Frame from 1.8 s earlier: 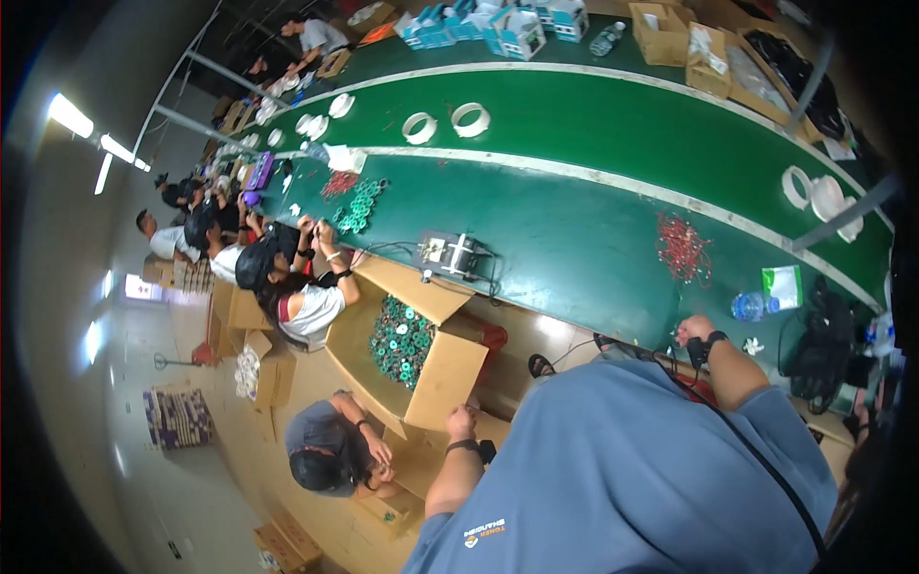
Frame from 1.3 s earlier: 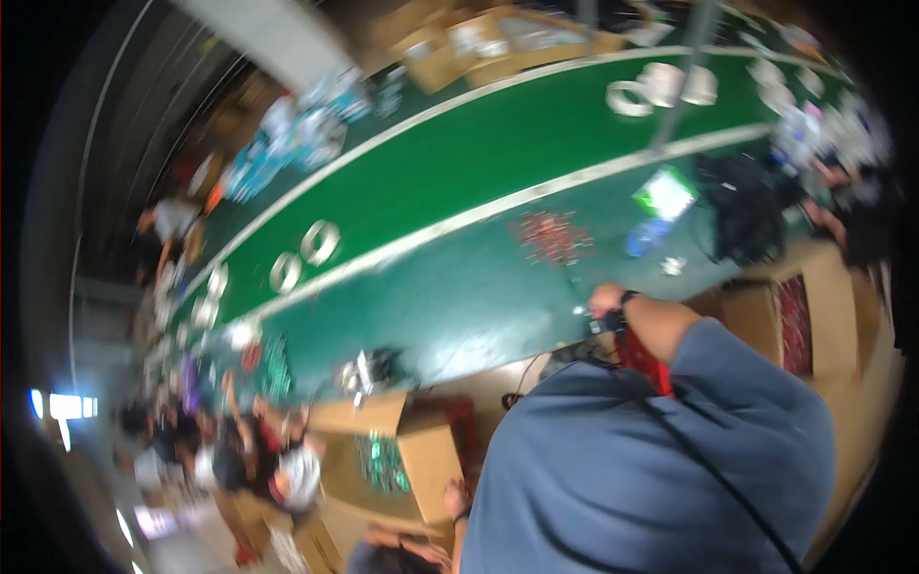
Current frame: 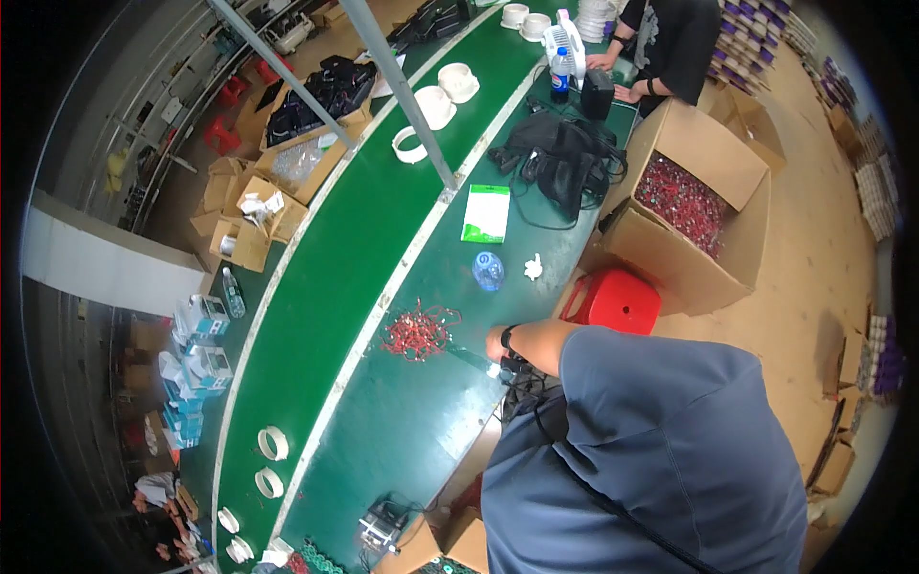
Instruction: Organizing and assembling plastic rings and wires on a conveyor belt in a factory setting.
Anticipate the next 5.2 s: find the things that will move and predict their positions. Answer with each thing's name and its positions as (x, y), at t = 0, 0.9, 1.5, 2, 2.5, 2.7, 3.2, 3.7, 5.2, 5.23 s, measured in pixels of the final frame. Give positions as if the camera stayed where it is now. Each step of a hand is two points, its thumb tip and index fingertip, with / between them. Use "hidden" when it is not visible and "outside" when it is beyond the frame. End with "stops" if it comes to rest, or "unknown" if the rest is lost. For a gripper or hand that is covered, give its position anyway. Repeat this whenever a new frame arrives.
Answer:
right hand: (497, 357)/(502, 356) (498, 352)/(503, 351) (502, 340)/(508, 341) (494, 349)/(497, 347) (456, 389)/(461, 387) (460, 372)/(465, 370) (432, 395)/(437, 392) (405, 478)/(410, 474) (429, 349)/(413, 312) (427, 347)/(407, 307)

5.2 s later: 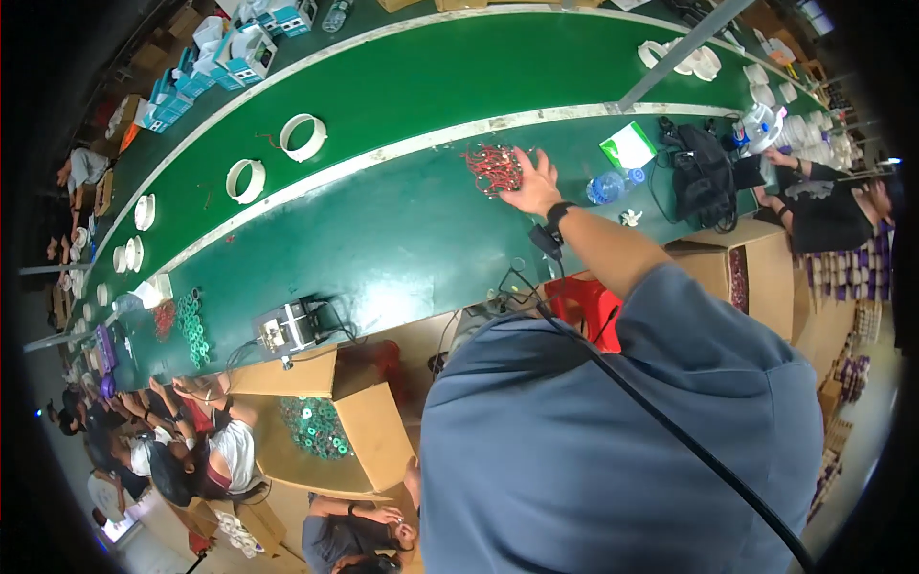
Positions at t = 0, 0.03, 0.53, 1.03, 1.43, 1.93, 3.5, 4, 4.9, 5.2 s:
bundle of red wires: (495, 168) (497, 166) (478, 171) (476, 178) (419, 207) (330, 459) hidden hidden hidden hidden
short red wire: hidden hidden hidden hidden hidden hidden hidden hidden (485, 175) (393, 212)
left hand: (403, 453)/(409, 449) (405, 453)/(410, 449) (413, 465)/(416, 462) (456, 481)/(458, 479) (472, 487)/(476, 483) (490, 509)/(492, 505) (568, 478)/(565, 475) (464, 515)/(470, 508) (428, 485)/(433, 482) (409, 469)/(412, 465)
right hand: (507, 197)/(522, 156) (507, 194)/(521, 149) (493, 186)/(487, 155) (478, 171)/(474, 155) (416, 203)/(410, 183) (326, 463)/(309, 456) outside/(407, 570) (425, 305)/(425, 297) (491, 175)/(492, 171) (391, 213)/(391, 210)

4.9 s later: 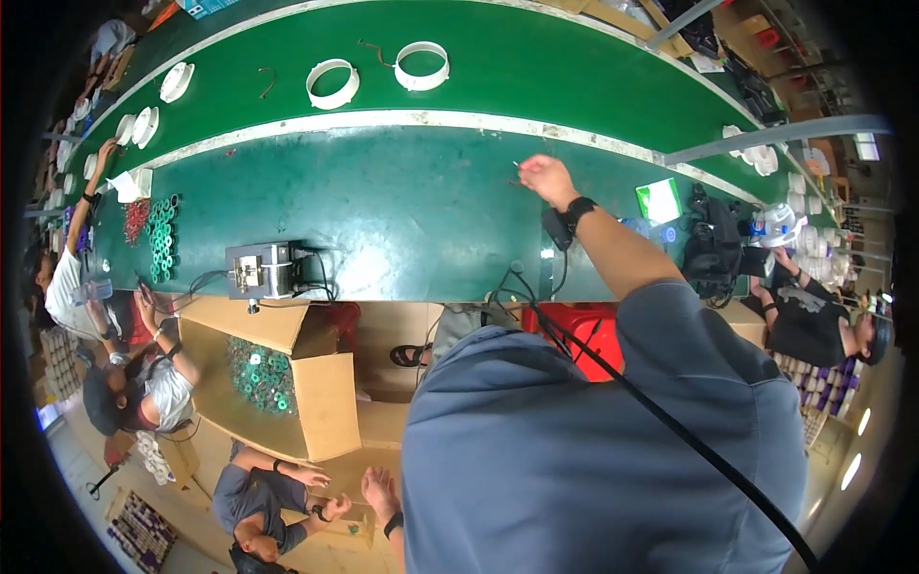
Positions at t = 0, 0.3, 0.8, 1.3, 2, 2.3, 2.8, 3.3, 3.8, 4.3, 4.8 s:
short red wire: (518, 174) (422, 183) (308, 441) hidden hidden hidden hidden hidden hidden hidden hidden
red wire with white connector: (375, 52) (375, 52) (375, 52) (375, 52) (375, 52) (375, 52) (375, 52) (375, 52) (404, 17) (263, 39) (239, 76)
thin wire with green piece: (267, 82) (267, 82) (267, 82) (267, 82) (267, 82) (267, 82) (267, 82) (267, 82) (267, 82) (264, 67) (237, 96)
left hand: (365, 466)/(369, 463) (353, 448)/(354, 444) (315, 440)/(322, 428) (397, 552)/(399, 539) (377, 481)/(384, 479) (362, 474)/(370, 471) (363, 478)/(369, 475) (368, 454)/(376, 454) (377, 462)/(387, 463) (394, 485)/(403, 484) (378, 468)/(385, 465)
right hand: (525, 176)/(526, 173) (420, 184)/(420, 180) (303, 446)/(291, 439) (341, 330)/(336, 326) (427, 287)/(425, 286) (468, 265)/(473, 271) (410, 181)/(413, 177) (425, 78)/(429, 70) (447, 61)/(450, 57) (315, 73)/(316, 61) (307, 103)/(308, 101)

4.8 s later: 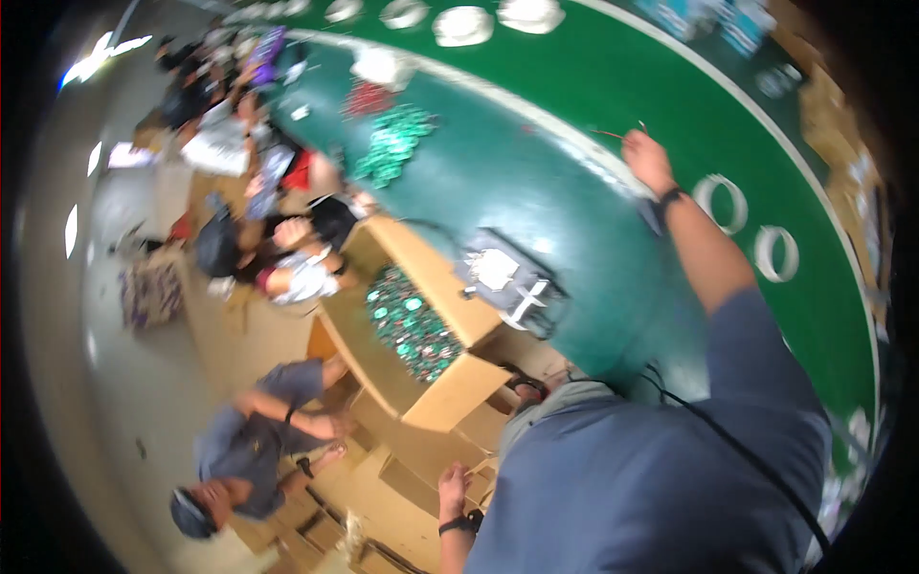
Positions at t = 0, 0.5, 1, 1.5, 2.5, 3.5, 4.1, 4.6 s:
red wire with white connector: (638, 131) (464, 422) (425, 449) (381, 469) (314, 496) (491, 511) (689, 509) (704, 506)
thin wire with green piece: (610, 133) (463, 414) (423, 436) (377, 453) (311, 482) (489, 502) (670, 502) (686, 499)
left hand: (458, 466)/(462, 465) (446, 408)/(461, 389) (417, 438)/(419, 417) (381, 445)/(388, 440) (316, 476)/(319, 468) (429, 491)/(434, 483) (525, 541)/(530, 531) (544, 564)/(560, 547)
right hand: (622, 149)/(622, 146) (488, 412)/(485, 407) (443, 440)/(447, 430) (401, 470)/(412, 465) (338, 499)/(344, 493) (532, 522)/(531, 515) (698, 517)/(694, 511) (708, 515)/(706, 509)

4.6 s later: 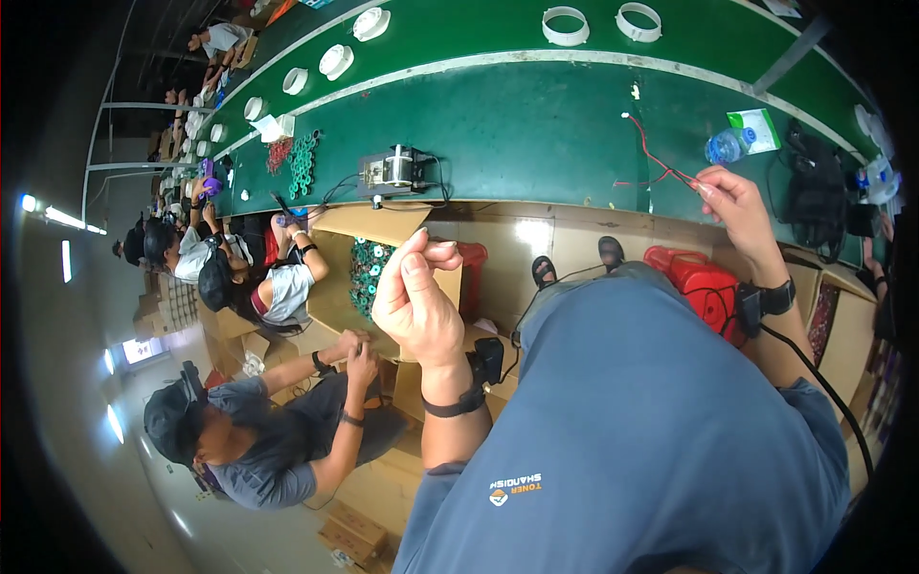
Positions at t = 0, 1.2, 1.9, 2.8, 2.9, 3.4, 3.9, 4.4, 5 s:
red wire with white connector: (653, 156) (839, 338) hidden hidden hidden hidden hidden hidden hidden
left hand: (407, 258)/(417, 232) (485, 193)/(489, 189) (440, 327)/(438, 322) (396, 371)/(399, 372) (453, 366)/(456, 367) (444, 350)/(446, 352) (475, 354)/(483, 356) (490, 369)/(493, 368) (492, 375)/(497, 374)
right hand: (702, 186)/(695, 188) (841, 345)/(843, 350) (720, 204)/(715, 201) (676, 173)/(673, 159) (685, 173)/(684, 160) (697, 164)/(703, 157) (695, 207)/(689, 198) (700, 195)/(692, 192) (693, 197)/(689, 194)

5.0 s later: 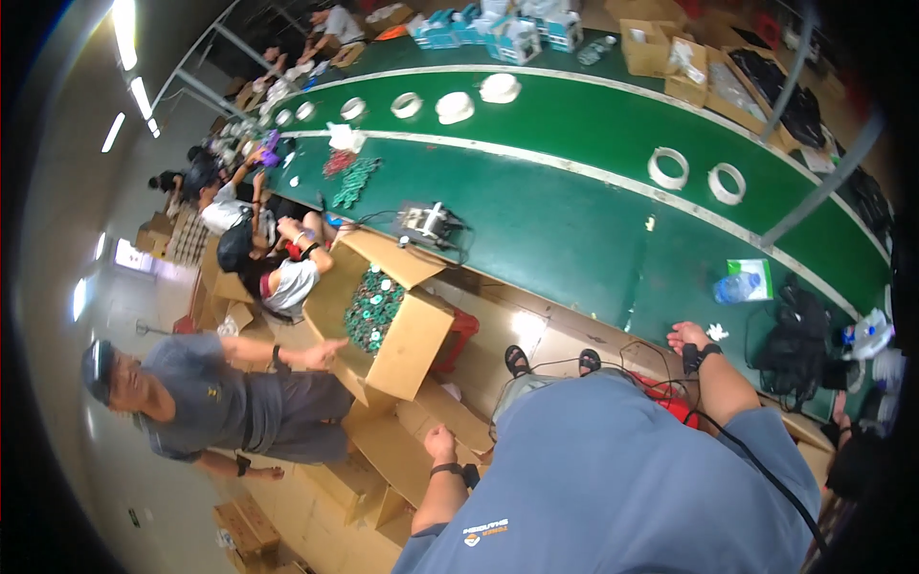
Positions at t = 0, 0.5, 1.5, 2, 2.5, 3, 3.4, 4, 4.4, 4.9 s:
wire with green ring board: hidden hidden hidden (477, 76) (492, 77) (475, 84) (360, 119) (287, 284) (264, 380) hidden
left hand: (443, 424)/(447, 425) (452, 433)/(457, 436) (402, 427)/(405, 428) (423, 477)/(431, 476) (432, 472)/(439, 476) (430, 475)/(436, 480) (428, 457)/(433, 459) (421, 478)/(426, 476) (405, 461)/(411, 462) (410, 442)/(417, 443)
right hand: (678, 331)/(676, 328) (684, 325)/(682, 332) (547, 218)/(544, 218) (467, 131)/(466, 132) (506, 89)/(513, 83) (491, 83)/(498, 80) (403, 118)/(399, 115) (316, 281)/(316, 268) (325, 309)/(325, 303) (552, 252)/(550, 255)

